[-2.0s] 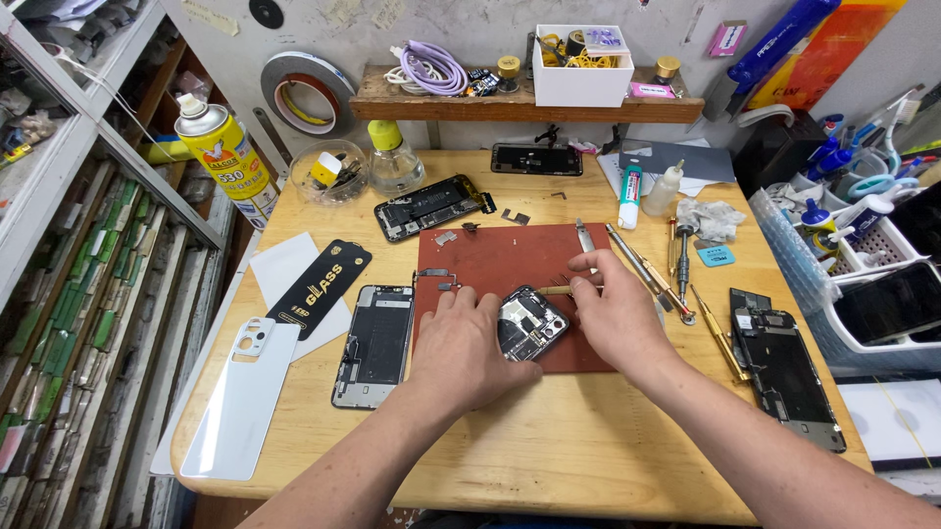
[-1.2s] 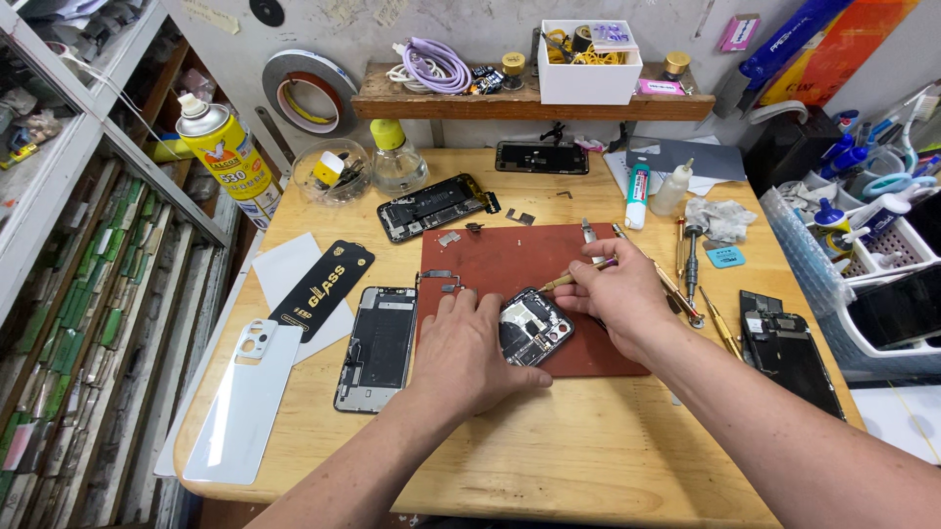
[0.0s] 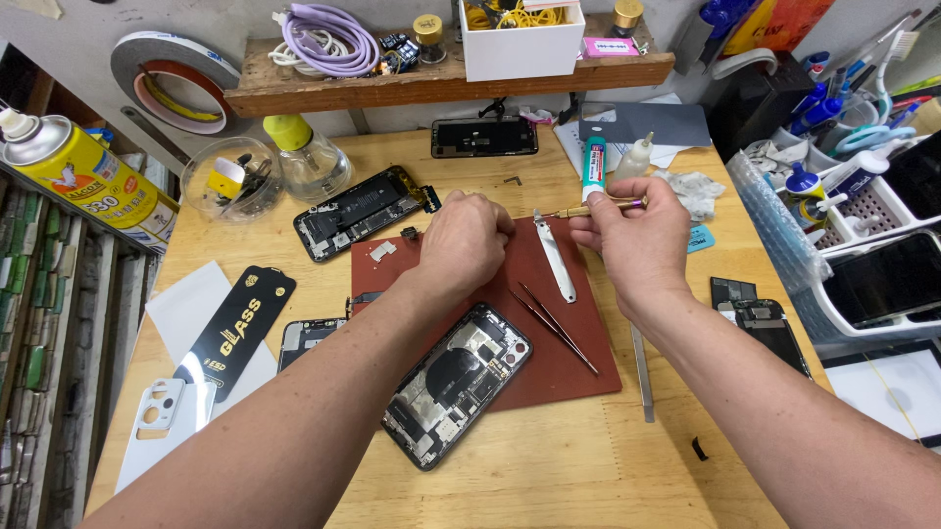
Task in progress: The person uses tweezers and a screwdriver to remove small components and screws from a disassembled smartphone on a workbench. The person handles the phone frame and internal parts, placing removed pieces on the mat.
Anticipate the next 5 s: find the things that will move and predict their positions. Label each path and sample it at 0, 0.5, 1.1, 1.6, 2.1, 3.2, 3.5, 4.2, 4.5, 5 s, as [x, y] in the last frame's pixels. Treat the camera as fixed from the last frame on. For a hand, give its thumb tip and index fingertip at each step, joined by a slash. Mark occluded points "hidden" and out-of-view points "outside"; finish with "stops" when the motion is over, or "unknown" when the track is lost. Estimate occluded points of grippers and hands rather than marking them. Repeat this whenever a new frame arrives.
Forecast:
opened smartphone frame with exposed internals: [456, 386] [456, 386] [448, 362] [431, 356] [434, 357] [437, 354] [436, 354] [439, 357] stops
gold precision screwdriver with purple cap: [591, 209] [600, 217] [537, 280] [494, 302] [476, 312] [467, 326] [471, 324] stops
left hand: [500, 237]/[510, 231] [468, 206]/[486, 195] [452, 432]/[417, 370] [454, 385]/[415, 376] [450, 384]/[416, 377] [455, 381]/[418, 375] [455, 382]/[418, 373] [460, 385]/[416, 374] [463, 382]/[417, 375] [440, 410]/[415, 364]
right hand: [593, 193]/[607, 189] [606, 200]/[616, 199] [538, 272]/[548, 263] [488, 300]/[494, 283] [478, 311]/[484, 297] [469, 325]/[479, 317] [477, 317]/[491, 310] [486, 317]/[493, 314] stops

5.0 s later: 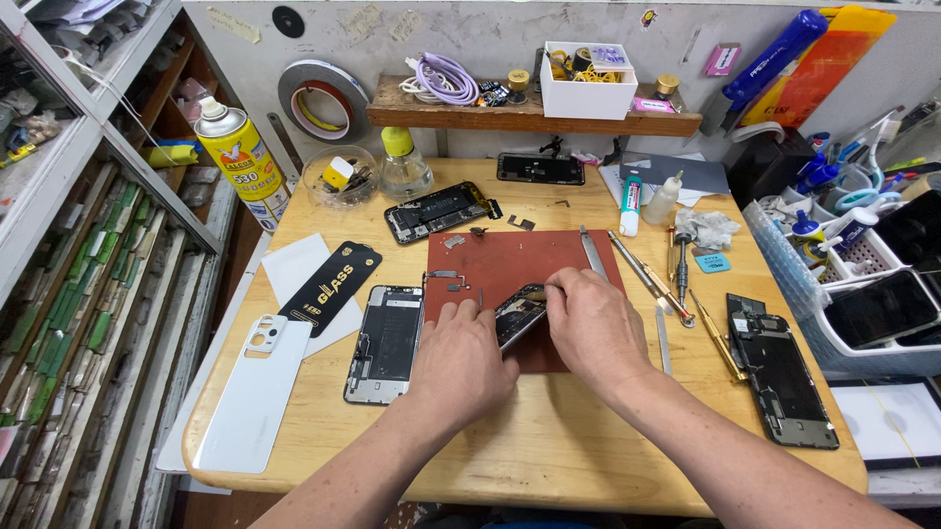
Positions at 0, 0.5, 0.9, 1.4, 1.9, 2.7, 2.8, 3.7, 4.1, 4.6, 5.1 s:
left hand: [505, 366]/[484, 329] [503, 367]/[484, 330] [498, 364]/[484, 333] [496, 367]/[483, 337] [497, 368]/[483, 337] [506, 366]/[484, 330] [506, 367]/[483, 332] [506, 369]/[484, 331] [514, 368]/[483, 336] [525, 370]/[484, 330] [527, 363]/[486, 327]
right hand: [553, 288]/[556, 291] [552, 289]/[556, 291] [538, 289]/[554, 297] [540, 293]/[538, 287] [545, 290]/[543, 264] [541, 291]/[549, 275] [541, 284]/[548, 272] [545, 288]/[543, 269] [542, 287]/[545, 276] [548, 284]/[549, 274] [558, 285]/[558, 275]

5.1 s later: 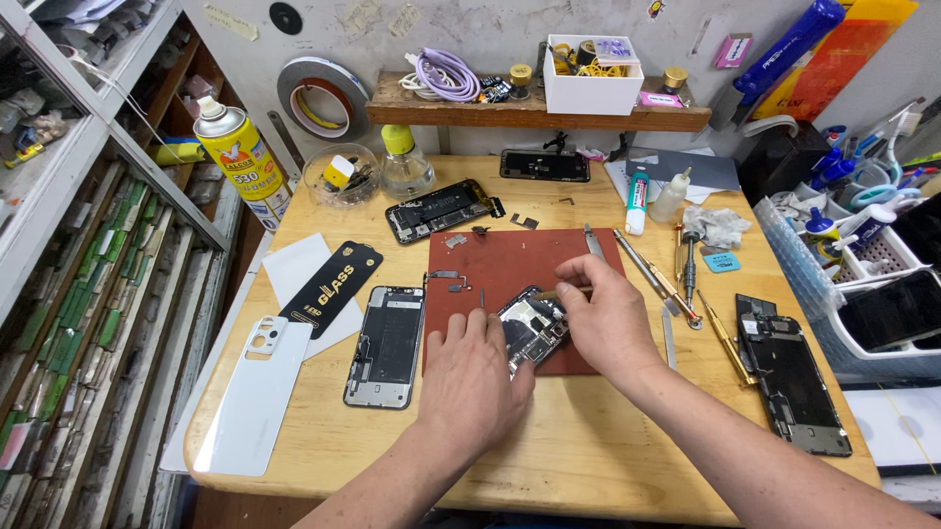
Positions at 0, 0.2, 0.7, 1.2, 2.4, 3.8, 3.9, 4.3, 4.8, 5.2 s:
gold precision screwdriver with purple cap: [560, 294] [567, 293] [597, 267] [615, 258] [667, 271] [664, 304] stops
dark metal tweezers: hidden hidden [597, 311] [597, 311] [597, 311] [566, 300] [566, 300] [557, 293] [543, 280] [547, 273]
left hand: [530, 365]/[488, 328] [530, 365]/[488, 330] [524, 271]/[522, 253] [536, 249]/[534, 247] [529, 314]/[508, 283] [536, 382]/[510, 295] stops
right hand: [561, 285]/[562, 275] [566, 285]/[566, 274] [603, 263]/[603, 258] [622, 253]/[620, 250] [662, 289]/[670, 287] [570, 308]/[558, 295] [570, 309]/[558, 296] [572, 301]/[553, 287] [568, 276]/[546, 274] [561, 272]/[546, 271]

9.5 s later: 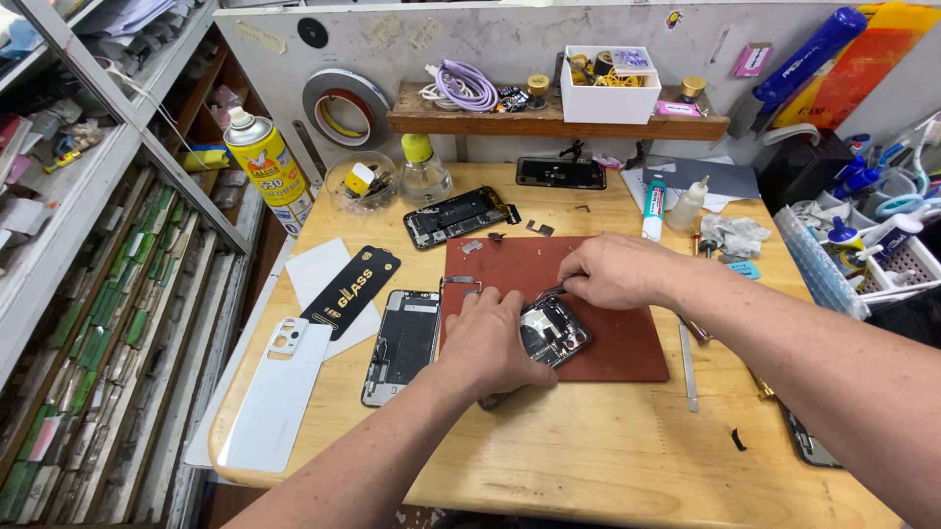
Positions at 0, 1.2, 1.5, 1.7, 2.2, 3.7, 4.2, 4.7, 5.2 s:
opened smartphone frame with exposed internals: [532, 350] [530, 352] [533, 352] [532, 351] [528, 350] [525, 330] [530, 336] [523, 347] [523, 346]
gold precision screwdriver with purple cap: hidden hidden hidden hidden hidden [676, 299] [602, 283] [558, 325] [557, 325]
dark metal tweezers: [557, 291] [581, 303] [590, 312] [591, 316] [602, 309] [633, 355] stops
left hand: [546, 387]/[517, 315] [544, 386]/[516, 313] [545, 387]/[515, 313] [547, 388]/[515, 315] [546, 374]/[510, 331] [544, 350]/[490, 299] [552, 365]/[497, 303] [550, 369]/[505, 341] [550, 368]/[512, 350]
right hand: [571, 286]/[564, 287] [582, 307]/[576, 298] [578, 316]/[572, 309] [579, 319]/[572, 312] [587, 313]/[587, 299] [683, 319]/[686, 304] [615, 294]/[613, 298] [571, 329]/[572, 334] [570, 328]/[571, 335]

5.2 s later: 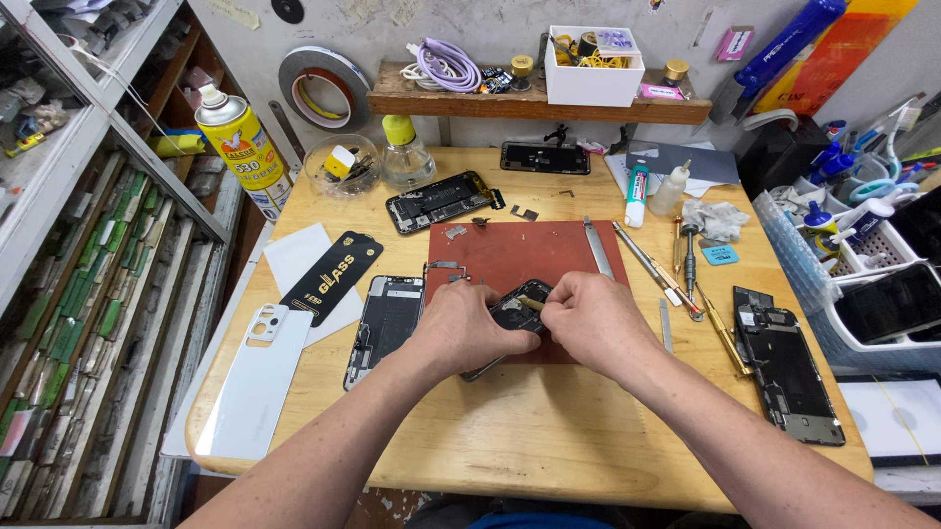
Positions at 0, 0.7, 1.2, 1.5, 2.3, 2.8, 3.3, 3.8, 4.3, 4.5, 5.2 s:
gold precision screwdriver with purple cap: [540, 306] [541, 308] [537, 307] [526, 302] [526, 302] [528, 303] [530, 304] [532, 304] [534, 304] [528, 303] [570, 291]
left hand: [532, 347]/[495, 331] [531, 347]/[496, 330] [529, 344]/[495, 334] [527, 336]/[492, 335] [521, 358]/[497, 329] [522, 355]/[493, 332] [523, 357]/[496, 319] [520, 360]/[495, 315] [520, 361]/[492, 313] [521, 360]/[491, 308] [530, 378]/[495, 286]
right hand: [552, 308]/[553, 315] [555, 311]/[554, 318] [551, 308]/[554, 317] [538, 305]/[544, 301] [536, 305]/[552, 293] [536, 307]/[549, 293] [533, 308]/[549, 298] [531, 306]/[549, 302] [538, 315]/[542, 299] [533, 308]/[546, 304] [565, 294]/[563, 284]

